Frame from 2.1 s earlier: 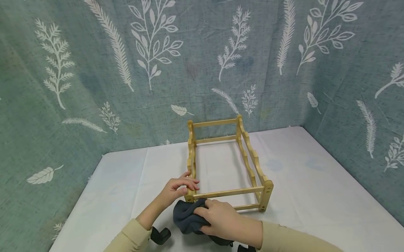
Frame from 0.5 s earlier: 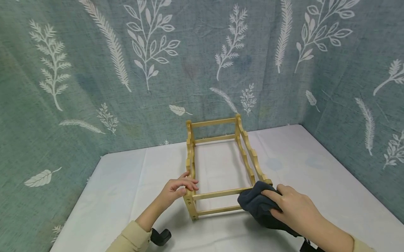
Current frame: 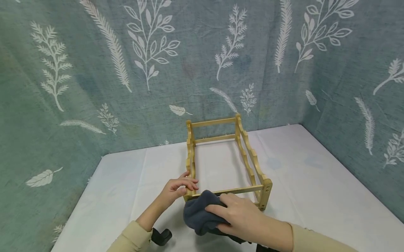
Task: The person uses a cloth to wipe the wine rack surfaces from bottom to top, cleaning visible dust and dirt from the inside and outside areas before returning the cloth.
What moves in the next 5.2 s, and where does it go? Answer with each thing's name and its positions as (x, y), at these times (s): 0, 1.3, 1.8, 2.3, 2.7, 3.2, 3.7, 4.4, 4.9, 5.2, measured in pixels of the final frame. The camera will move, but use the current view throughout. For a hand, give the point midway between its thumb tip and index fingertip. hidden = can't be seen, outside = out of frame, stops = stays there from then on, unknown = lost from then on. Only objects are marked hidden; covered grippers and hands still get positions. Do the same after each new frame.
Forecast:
dark gray cloth: (204, 213) (224, 139) (207, 149) (201, 151) (218, 148) (203, 148) (221, 148) (199, 141) (216, 132) (222, 131)
right hand: (206, 216) (215, 134) (197, 143) (191, 143) (213, 138) (196, 141) (216, 140) (190, 131) (212, 123) (218, 121)

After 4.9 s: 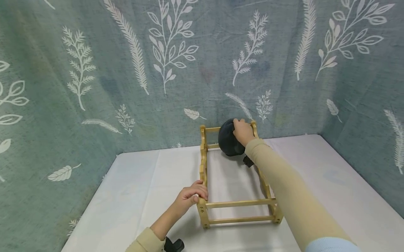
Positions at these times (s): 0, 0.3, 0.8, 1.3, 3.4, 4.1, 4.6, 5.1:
dark gray cloth: (230, 138) (237, 138) (223, 140) (241, 127) (314, 180) (321, 181) stops
left hand: (195, 197) (194, 197) (194, 197) (194, 197) (195, 196) (195, 199) (182, 192) (173, 167)
right hand: (227, 128) (233, 126) (220, 130) (240, 116) (298, 158) (253, 144) (256, 152) (262, 167)

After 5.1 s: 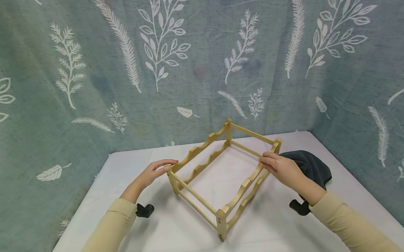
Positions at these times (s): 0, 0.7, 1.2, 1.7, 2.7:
left hand: (166, 165) (189, 191) (193, 204) (175, 194) unknown
right hand: (253, 163) (273, 146) (271, 150) (268, 159) unknown

